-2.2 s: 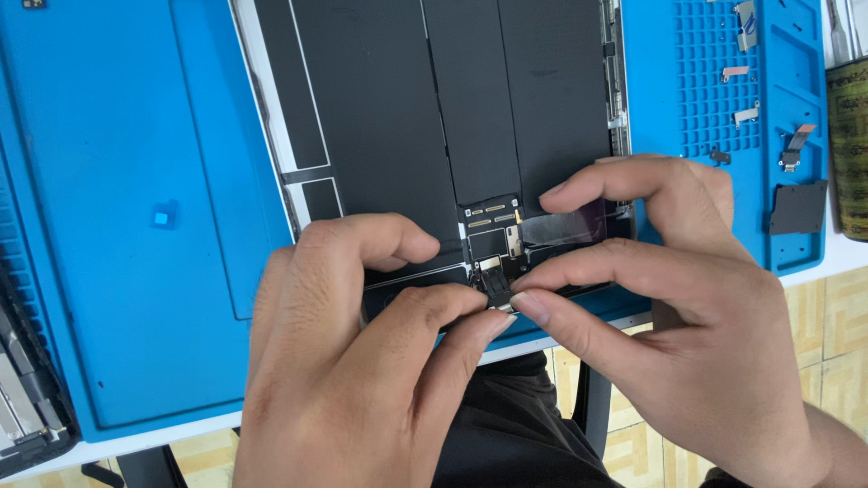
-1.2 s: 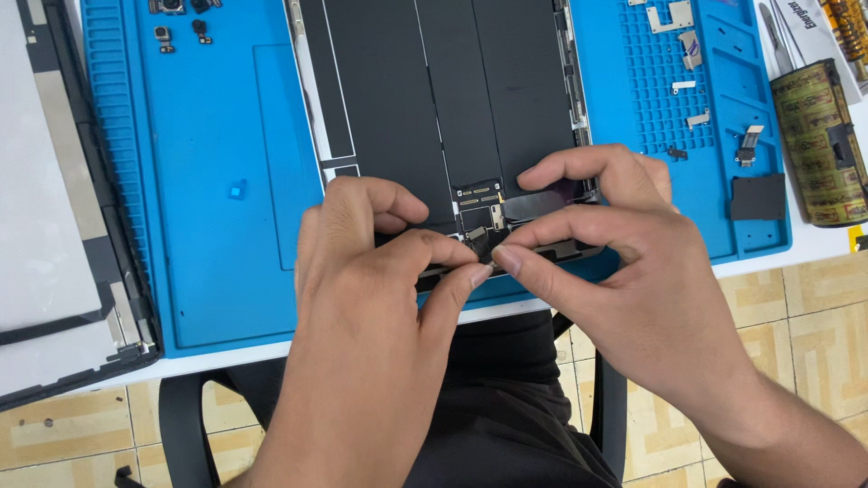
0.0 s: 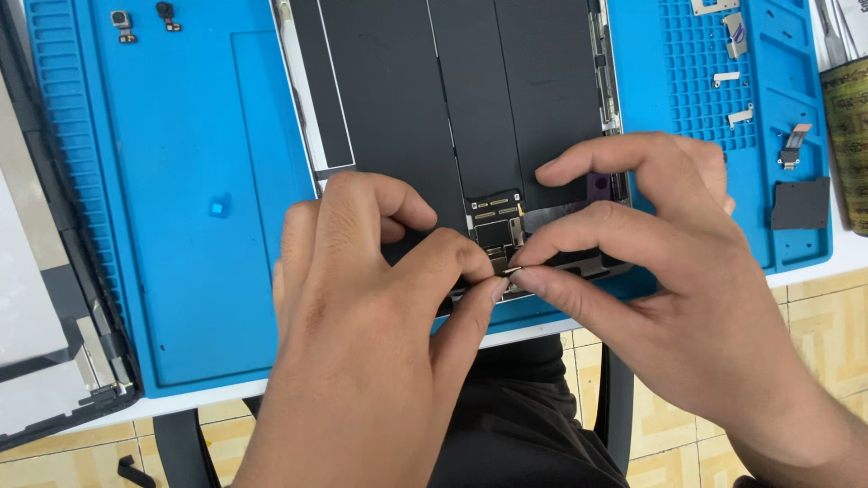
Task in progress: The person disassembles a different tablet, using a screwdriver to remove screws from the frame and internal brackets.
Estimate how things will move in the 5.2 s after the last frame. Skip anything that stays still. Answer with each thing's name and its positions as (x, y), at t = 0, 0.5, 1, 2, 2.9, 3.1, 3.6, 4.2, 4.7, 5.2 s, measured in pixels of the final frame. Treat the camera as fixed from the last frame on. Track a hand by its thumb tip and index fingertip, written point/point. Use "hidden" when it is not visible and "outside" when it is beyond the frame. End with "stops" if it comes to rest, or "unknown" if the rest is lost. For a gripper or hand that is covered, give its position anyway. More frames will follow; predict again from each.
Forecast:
small black flex cable with connector: (503, 271) (500, 267) (499, 265) (493, 255) (492, 258) (489, 258) (484, 255) (480, 255) (477, 255) (484, 261)
left hand: (492, 284)/(477, 273) (476, 324)/(471, 269) (477, 314)/(485, 279) (497, 287)/(484, 265) (484, 278)/(482, 271) (474, 270)/(478, 274) (471, 273)/(473, 275) (465, 261)/(469, 276) (464, 256)/(465, 273) (472, 274)/(470, 285)
right hand: (526, 275)/(526, 267) (522, 272)/(519, 273) (509, 268)/(517, 259) (500, 252)/(512, 242) (540, 266)/(503, 244) (538, 269)/(502, 245) (510, 257)/(502, 235) (503, 246)/(509, 236) (503, 247)/(504, 237) (522, 294)/(493, 262)

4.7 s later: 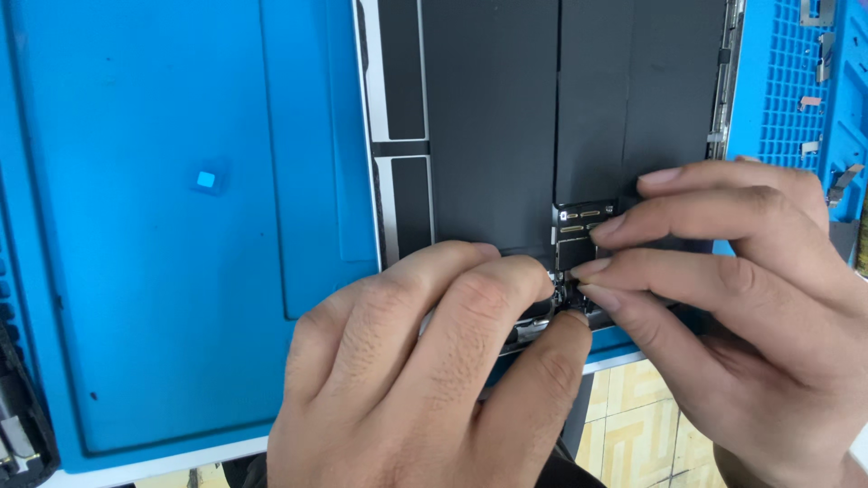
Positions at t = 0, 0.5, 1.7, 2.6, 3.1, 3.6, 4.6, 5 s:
small black flex cable with connector: (572, 290) (578, 298) (585, 301) (588, 304) (587, 305) (577, 299) (562, 297) (571, 300)
left hand: (572, 297)/(575, 322) (577, 321)/(570, 334) (548, 350)/(549, 314) (531, 362)/(566, 298) (561, 365)/(577, 295) (538, 353)/(557, 341) (554, 337)/(524, 332) (557, 322)/(517, 317)
right hand: (592, 279)/(596, 266) (613, 341)/(578, 296) (602, 342)/(597, 288) (608, 333)/(601, 289) (620, 324)/(607, 284) (594, 284)/(612, 280) (584, 282)/(593, 265) (620, 304)/(573, 269)

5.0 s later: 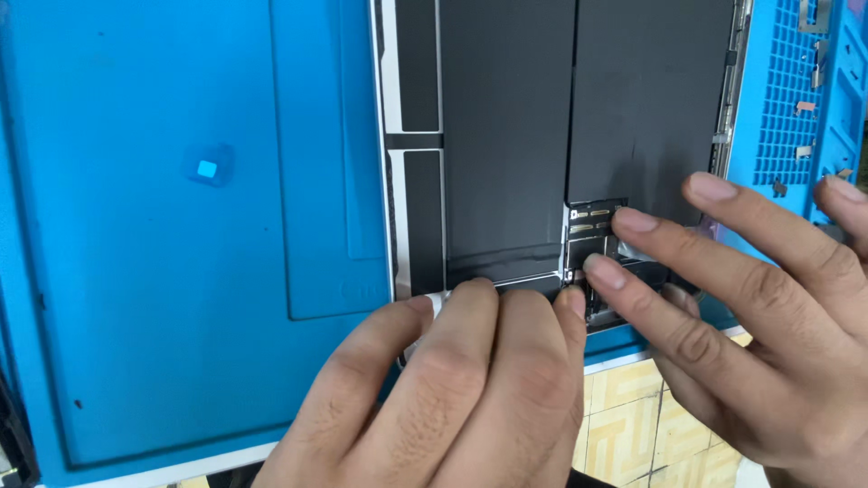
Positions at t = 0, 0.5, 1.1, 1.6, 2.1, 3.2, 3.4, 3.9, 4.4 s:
small black flex cable with connector: (590, 294) (591, 295) (601, 294) (626, 295) (637, 295) (619, 289) (609, 286) (605, 282) (609, 279)
left hand: (585, 316)/(544, 310) (585, 303)/(546, 304) (613, 319)/(579, 291) (605, 330)/(591, 267) (597, 322)/(622, 289) (601, 327)/(623, 305) (599, 316)/(609, 302) (582, 329)/(597, 297) (579, 325)/(594, 298)
right hand: (640, 299)/(593, 262) (679, 273)/(589, 258) (662, 299)/(618, 267) (661, 301)/(639, 287) (691, 302)/(647, 296) (674, 288)/(657, 281) (624, 267)/(639, 261) (627, 256)/(634, 255) (641, 256)/(647, 253)

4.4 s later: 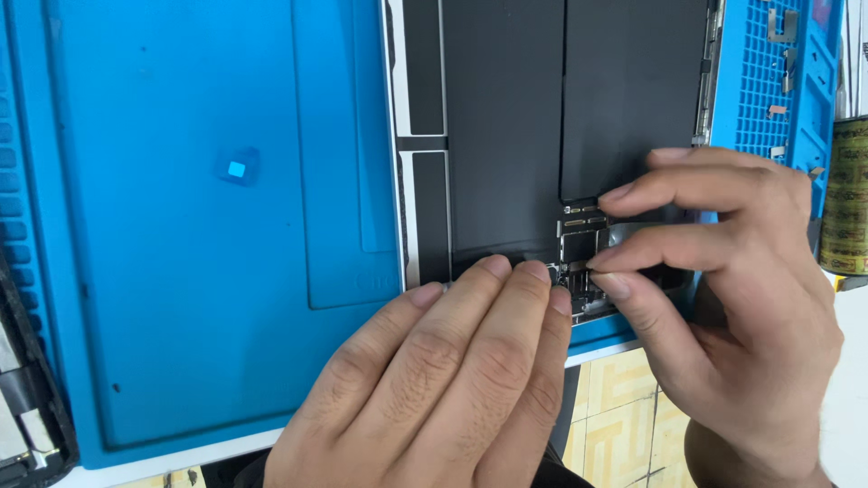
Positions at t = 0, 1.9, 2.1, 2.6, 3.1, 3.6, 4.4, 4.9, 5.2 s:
small black flex cable with connector: (580, 282) (571, 285) (564, 282) (574, 286) (603, 310) (578, 277) (573, 273) (568, 272) (578, 283)
left hand: (551, 323)/(564, 298) (556, 316)/(542, 278) (539, 318)/(537, 276) (539, 353)/(560, 307) (566, 400)/(595, 349) (560, 331)/(565, 297) (564, 298)/(539, 264) (551, 311)/(542, 287) (555, 328)/(556, 308)
right hand: (607, 260)/(613, 257) (592, 280)/(590, 261) (577, 265)/(589, 251) (585, 276)/(592, 268) (618, 293)/(618, 286) (594, 257)/(604, 247) (597, 254)/(604, 250) (582, 267)/(592, 239) (593, 257)/(606, 262)

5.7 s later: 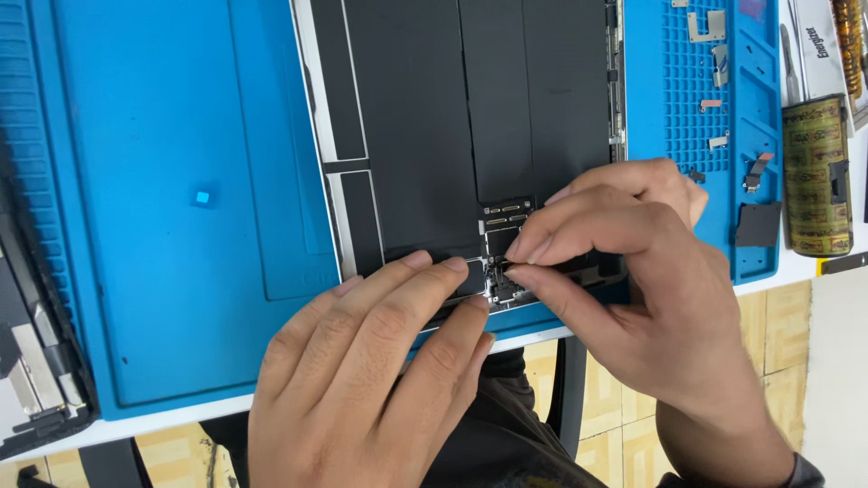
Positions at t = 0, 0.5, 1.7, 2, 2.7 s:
small black flex cable with connector: (503, 277) (515, 283) (523, 293) (523, 285) (522, 280)
left hand: (487, 315)/(487, 303) (507, 295)/(500, 274) (513, 312)/(506, 296) (520, 302)/(498, 281) (510, 321)/(503, 295)
right hand: (511, 267)/(546, 253) (528, 266)/(603, 324) (543, 280)/(604, 290) (540, 278)/(607, 283) (532, 274)/(557, 263)

